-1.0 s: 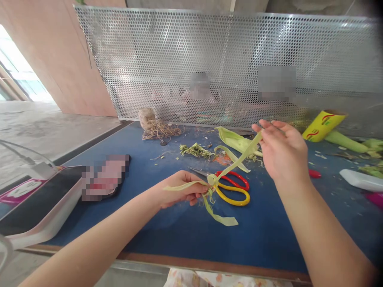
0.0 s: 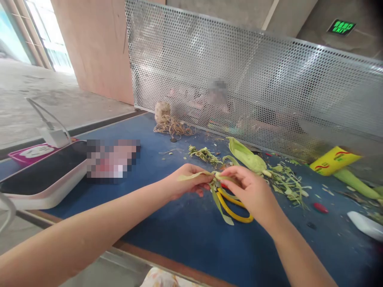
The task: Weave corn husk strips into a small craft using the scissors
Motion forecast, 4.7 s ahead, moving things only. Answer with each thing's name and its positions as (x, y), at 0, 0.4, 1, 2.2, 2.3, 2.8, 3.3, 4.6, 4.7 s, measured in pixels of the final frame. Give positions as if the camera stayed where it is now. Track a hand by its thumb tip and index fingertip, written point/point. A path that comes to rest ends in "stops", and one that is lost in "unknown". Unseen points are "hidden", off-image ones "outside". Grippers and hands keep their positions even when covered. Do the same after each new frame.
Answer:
knotted pale green corn husk strips: (215, 179) (216, 180) (217, 181) (215, 183) (215, 182) (225, 182) (228, 179) (222, 184) (220, 180)
left hand: (219, 180)/(218, 184) (217, 181)/(219, 185) (215, 188)/(224, 184) (218, 193)/(209, 167) (217, 193)/(208, 167) (219, 188)/(209, 165) (217, 182)/(210, 163) (201, 162)/(206, 156) (213, 175)/(217, 174)
right hand: (223, 180)/(223, 176) (224, 180)/(216, 179) (226, 184)/(217, 187) (218, 196)/(212, 183) (218, 196)/(213, 184) (219, 189)/(218, 186) (223, 181)/(224, 176) (217, 177)/(216, 173) (216, 172)/(214, 170)

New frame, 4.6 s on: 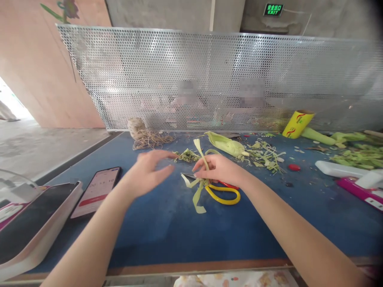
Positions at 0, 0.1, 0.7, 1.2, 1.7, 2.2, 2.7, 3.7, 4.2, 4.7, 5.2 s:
knotted pale green corn husk strips: (202, 180) (198, 178) (192, 172) (192, 164) (192, 169) (190, 169) (196, 172) (193, 168) (197, 170) (201, 163) (190, 177)
left hand: (176, 168)/(181, 160) (189, 176)/(194, 173) (194, 172)/(196, 170) (186, 164)/(190, 155) (183, 171)/(186, 173) (198, 178)/(196, 172) (197, 182)/(202, 187) (193, 171)/(193, 157) (193, 177)/(182, 148) (194, 178)/(189, 161) (185, 164)/(179, 181)
right hand: (195, 176)/(195, 172) (193, 172)/(193, 170) (188, 154)/(189, 165) (198, 149)/(190, 157) (199, 174)/(196, 165) (197, 173)/(195, 167) (197, 167)/(199, 172) (197, 174)/(195, 168) (197, 176)/(188, 174) (200, 167)/(198, 168) (190, 181)/(192, 187)

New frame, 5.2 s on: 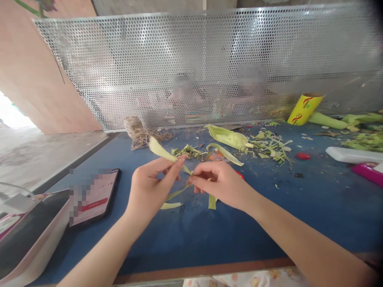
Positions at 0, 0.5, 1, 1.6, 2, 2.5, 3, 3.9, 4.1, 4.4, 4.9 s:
knotted pale green corn husk strips: (190, 177) (195, 170) (191, 178) (192, 170) (188, 169) (187, 172) (191, 170) (195, 168) (196, 167) (197, 167) (191, 167)
left hand: (182, 163)/(178, 182) (191, 167)/(183, 173) (197, 180)/(193, 176) (189, 163)/(185, 156) (187, 164)/(186, 156) (177, 156)/(177, 150) (188, 161)/(185, 164) (193, 167)/(192, 166) (192, 168)/(193, 167) (190, 170)/(197, 165) (191, 164)/(192, 171)
right hand: (190, 181)/(193, 188) (198, 169)/(187, 162) (201, 180)/(185, 159) (196, 174)/(201, 169) (193, 180)/(195, 187) (196, 180)/(205, 193) (194, 168)/(191, 183) (188, 177)/(187, 167) (188, 174)/(185, 173) (189, 174)/(190, 178) (189, 173)/(188, 175)

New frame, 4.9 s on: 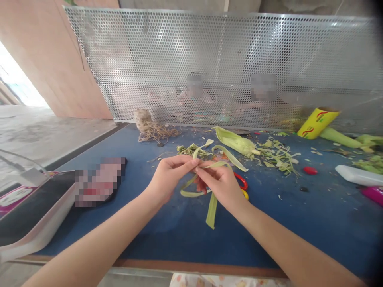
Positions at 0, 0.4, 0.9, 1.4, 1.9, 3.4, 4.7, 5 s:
knotted pale green corn husk strips: (198, 165) (201, 164) (204, 170) (206, 167) (209, 169) (205, 174) (200, 169) (201, 168)
left hand: (198, 162)/(199, 168) (198, 162)/(196, 159) (200, 173)/(183, 170) (210, 179)/(206, 164) (206, 177)/(209, 165) (206, 169)/(204, 176) (200, 160)/(205, 151) (202, 164)/(209, 163)
right hand: (195, 170)/(194, 172) (205, 161)/(199, 167) (206, 164)/(208, 165) (210, 159)/(199, 154) (212, 162)/(196, 150) (211, 161)/(193, 159) (197, 173)/(189, 162) (198, 170)/(198, 170)

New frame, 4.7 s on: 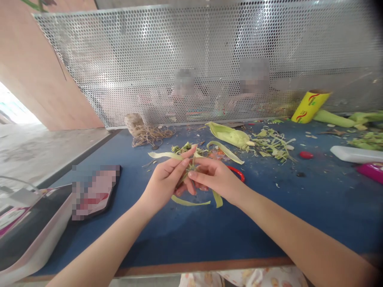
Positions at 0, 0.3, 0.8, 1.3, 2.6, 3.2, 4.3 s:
knotted pale green corn husk strips: (192, 169) (193, 168) (194, 166) (185, 166) (196, 168) (193, 166) (194, 176)
left hand: (191, 160)/(197, 150) (194, 164)/(202, 161) (193, 162)/(201, 163) (190, 162)/(191, 164) (197, 175)/(190, 169) (193, 172)/(187, 167) (198, 177)/(197, 190)
right hand: (189, 174)/(182, 164) (190, 170)/(191, 171) (199, 164)/(207, 158) (197, 181)/(183, 183) (204, 155)/(202, 168) (207, 168)/(197, 162) (204, 169)/(196, 164)

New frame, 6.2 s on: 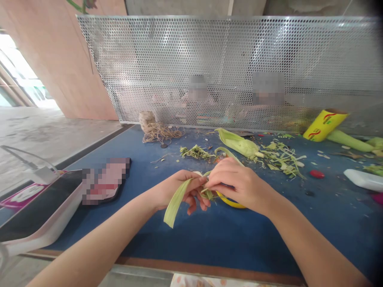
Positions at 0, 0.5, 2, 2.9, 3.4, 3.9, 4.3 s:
knotted pale green corn husk strips: (203, 185) (202, 183) (206, 176) (205, 178) (213, 171) (216, 171) (222, 168)
left hand: (210, 179)/(211, 195) (211, 179)/(210, 194) (211, 190)/(210, 188) (208, 188)/(196, 166) (209, 184)/(198, 155) (207, 179)/(191, 142) (206, 178)/(191, 139)
right hand: (213, 189)/(207, 190) (211, 186)/(209, 191) (215, 174)/(219, 152) (204, 195)/(200, 181) (204, 182)/(209, 177) (205, 182)/(209, 175) (213, 171)/(214, 167)

